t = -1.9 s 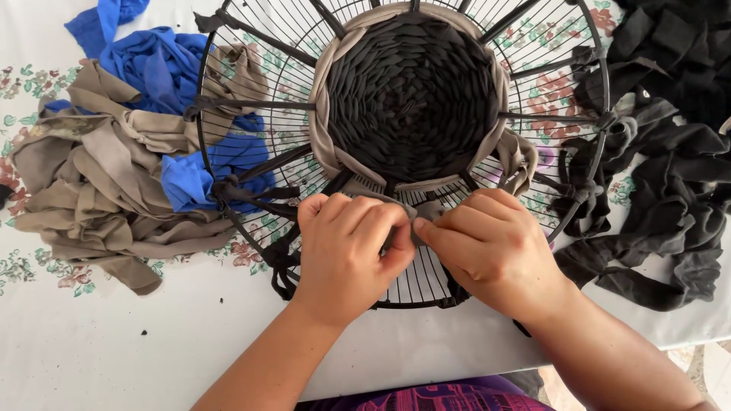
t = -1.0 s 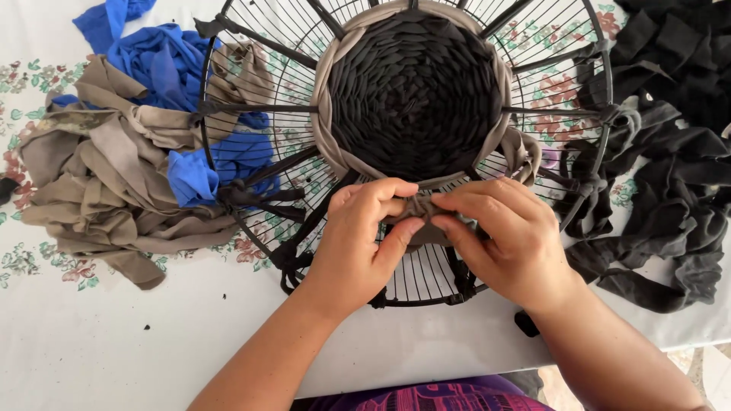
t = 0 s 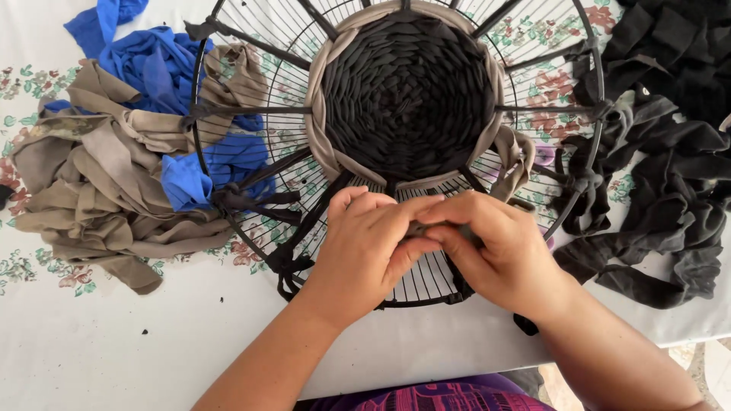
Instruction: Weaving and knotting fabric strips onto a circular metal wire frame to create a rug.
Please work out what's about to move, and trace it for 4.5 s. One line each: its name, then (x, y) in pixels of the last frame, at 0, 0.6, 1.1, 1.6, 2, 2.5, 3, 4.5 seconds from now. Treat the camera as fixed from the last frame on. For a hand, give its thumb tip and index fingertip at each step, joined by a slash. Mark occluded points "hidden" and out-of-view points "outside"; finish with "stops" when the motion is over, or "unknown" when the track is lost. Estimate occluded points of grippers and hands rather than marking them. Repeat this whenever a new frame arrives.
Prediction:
round black wire frame with woven rug: (405, 100) (405, 100) (413, 108) (424, 111) (424, 111) (424, 111) (426, 116) (410, 106)
long taupe fabric strip: (420, 228) (479, 215) (457, 241) (432, 242) (430, 236) (434, 260) (443, 265) (531, 194)
left hand: (437, 244)/(433, 201) (405, 228)/(410, 230) (417, 242)/(424, 215) (384, 219)/(403, 190) (357, 215)/(371, 202) (423, 297)/(440, 282) (430, 303)/(416, 289) (449, 307)/(436, 268)
right hand: (436, 231)/(434, 217) (559, 156)/(581, 167) (486, 225)/(482, 214) (462, 273)/(451, 212) (479, 251)/(458, 230) (444, 269)/(433, 245) (493, 269)/(464, 202) (564, 182)/(549, 151)

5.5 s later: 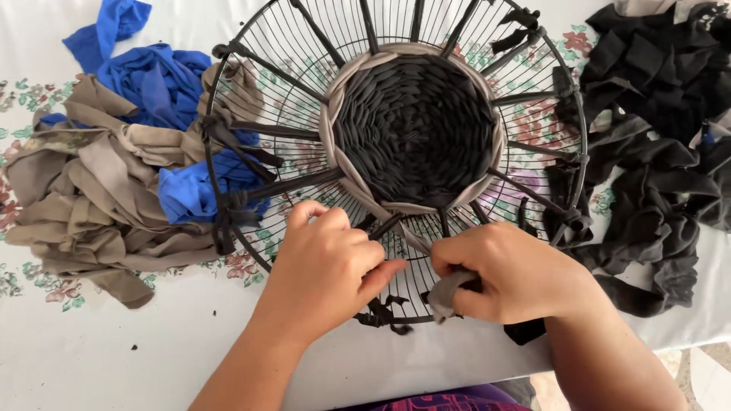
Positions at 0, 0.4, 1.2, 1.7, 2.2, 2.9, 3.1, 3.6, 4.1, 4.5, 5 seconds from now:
round black wire frame with woven rug: (412, 129) (415, 132) (385, 124) (377, 124) (383, 120) (384, 126) (388, 121) stops
long taupe fabric strip: (448, 288) (456, 223) (376, 224) (439, 218) (455, 203) (404, 224) (407, 230) (508, 210) (450, 219) (398, 240) (397, 225)
left hand: (402, 267)/(359, 280) (393, 259)/(353, 268) (425, 271)/(387, 263) (431, 280)/(413, 251) (352, 216)/(353, 202) (358, 211)/(351, 218) (341, 167)/(339, 162) (405, 301)/(359, 292) (331, 209)/(353, 197) (333, 197)/(332, 191) (329, 195)/(314, 193)
right hand: (461, 293)/(458, 281) (457, 243)/(472, 205) (423, 261)/(398, 215) (468, 218)/(453, 197) (453, 222)/(459, 195) (439, 251)/(432, 220) (446, 247)/(444, 237) (517, 190)/(513, 172) (447, 228)/(434, 205) (429, 260)/(429, 254) (437, 231)/(450, 241)

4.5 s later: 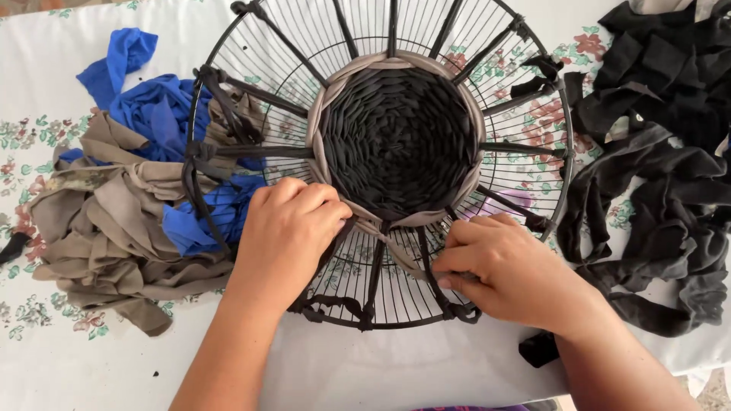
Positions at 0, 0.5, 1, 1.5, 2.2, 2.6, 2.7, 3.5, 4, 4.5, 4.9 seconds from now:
round black wire frame with woven rug: (395, 142) (395, 142) (395, 142) (395, 142) (401, 136) (403, 140) (403, 141) (411, 148) (397, 134) (406, 128) (409, 128)
long taupe fabric strip: (411, 263) (410, 246) (414, 240) (408, 254) (491, 225) (466, 256) (463, 263) (450, 273) (426, 262) (469, 241) (496, 204)
left hand: (344, 221)/(343, 216) (340, 218)/(325, 217) (338, 221)/(348, 213) (332, 219)/(332, 222) (378, 281)/(372, 276) (313, 242)/(322, 232) (318, 239)/(321, 232) (436, 293)/(412, 248) (430, 298)/(418, 272) (384, 259)/(357, 265) (439, 305)/(426, 289)
right hand: (445, 283)/(444, 276) (452, 250)/(465, 259) (440, 261)/(440, 247) (448, 270)/(448, 268) (486, 192)/(494, 202) (454, 234)/(477, 202) (447, 240)/(461, 204) (508, 243)/(486, 230) (453, 273)/(431, 230) (488, 242)/(460, 217) (519, 211)/(505, 191)

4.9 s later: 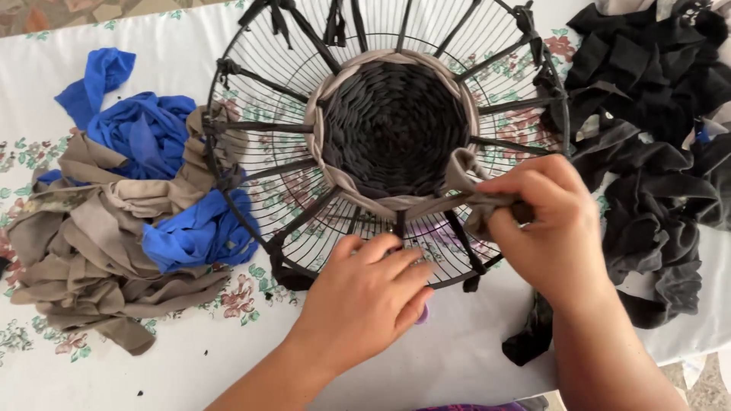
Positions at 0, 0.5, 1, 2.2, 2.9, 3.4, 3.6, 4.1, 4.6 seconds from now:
round black wire frame with woven rug: (392, 129) (393, 129) (392, 127) (385, 134) (379, 118) (385, 110) (390, 110) stops
long taupe fabric strip: (477, 199) (424, 224) (406, 220) (406, 228) (420, 215) (461, 203) (469, 205) (441, 231) (420, 241)
left hand: (428, 297)/(414, 282) (439, 277)/(422, 265) (419, 280)/(419, 258) (376, 239)/(384, 230) (422, 256)/(408, 220) (406, 255)/(386, 239) (362, 199)/(346, 202) (328, 167)/(308, 158) (348, 173)/(305, 112)
right hand: (499, 205)/(485, 186) (460, 241)/(436, 219) (440, 263)/(416, 216) (438, 255)/(425, 252) (448, 228)/(425, 189) (500, 205)/(458, 162) (511, 181)/(515, 174) (458, 243)/(428, 213) (449, 246)/(446, 234)

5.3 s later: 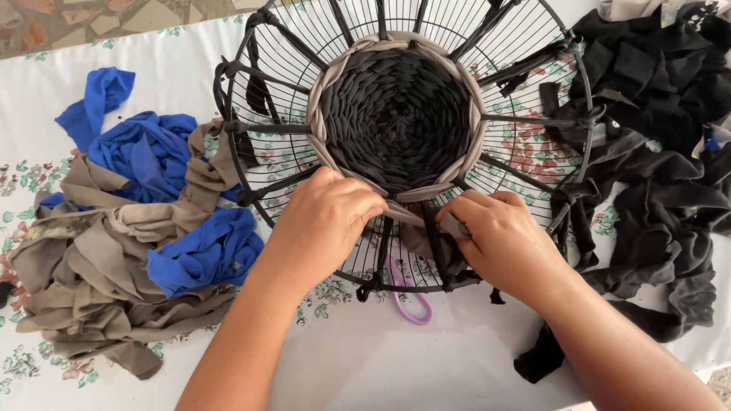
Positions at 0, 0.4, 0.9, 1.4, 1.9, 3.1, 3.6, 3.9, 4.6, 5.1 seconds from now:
round black wire frame with woven rug: (395, 119) (395, 119) (395, 119) (395, 119) (395, 119) (404, 130) (411, 126) (410, 124) (413, 127) (404, 122)
long taupe fabric strip: (432, 231) (431, 226) (433, 228) (431, 234) (434, 236) (439, 242) (451, 232) (442, 234) (460, 233) (460, 253)
left hand: (374, 216)/(378, 209) (368, 204)/(375, 198) (377, 223)/(375, 221) (379, 214)/(377, 216) (372, 216)/(383, 211) (467, 303)/(440, 295) (411, 269)/(397, 232) (430, 265)/(424, 219) (418, 240)/(434, 209) (431, 268)/(427, 258)
right hand: (464, 235)/(448, 220) (466, 240)/(446, 225) (462, 238)/(452, 217) (463, 244)/(442, 227) (470, 251)/(444, 231) (458, 254)/(452, 243) (456, 222)/(457, 196) (450, 239)/(454, 225) (512, 222)/(503, 206) (478, 239)/(446, 217)

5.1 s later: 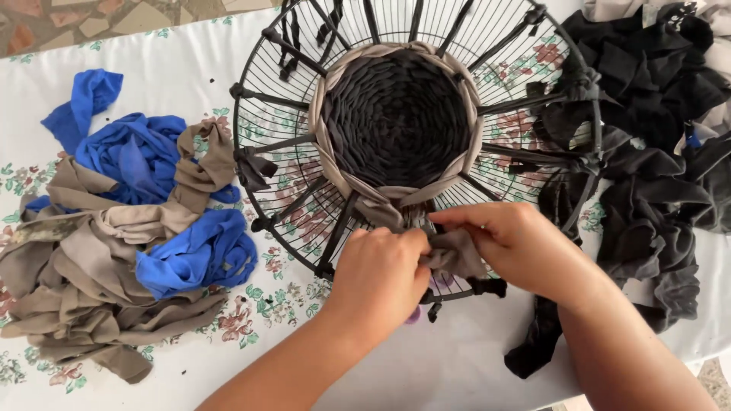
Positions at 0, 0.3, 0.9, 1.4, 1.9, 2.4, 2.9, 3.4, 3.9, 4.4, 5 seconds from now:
long taupe fabric strip: (451, 251) (446, 242) (577, 206) (408, 205) (402, 204) (404, 198) (417, 200) (413, 197) (413, 199) (412, 193) (401, 201)
left hand: (422, 267)/(418, 257) (435, 261)/(426, 258) (393, 206)/(394, 196) (369, 203)/(372, 196) (361, 200)/(369, 190) (370, 195)/(368, 192) (365, 196)/(374, 185) (369, 196)/(383, 180) (378, 195)/(378, 183) (370, 198)/(384, 182) (381, 192)/(387, 182)
right hand: (469, 238)/(437, 216) (454, 241)/(455, 200) (588, 179)/(591, 165) (443, 223)/(439, 205) (434, 225)/(434, 210) (442, 216)/(436, 200) (449, 213)/(448, 194) (453, 204)/(459, 200) (453, 199)/(460, 194) (451, 199)/(461, 193) (424, 211)/(423, 198)

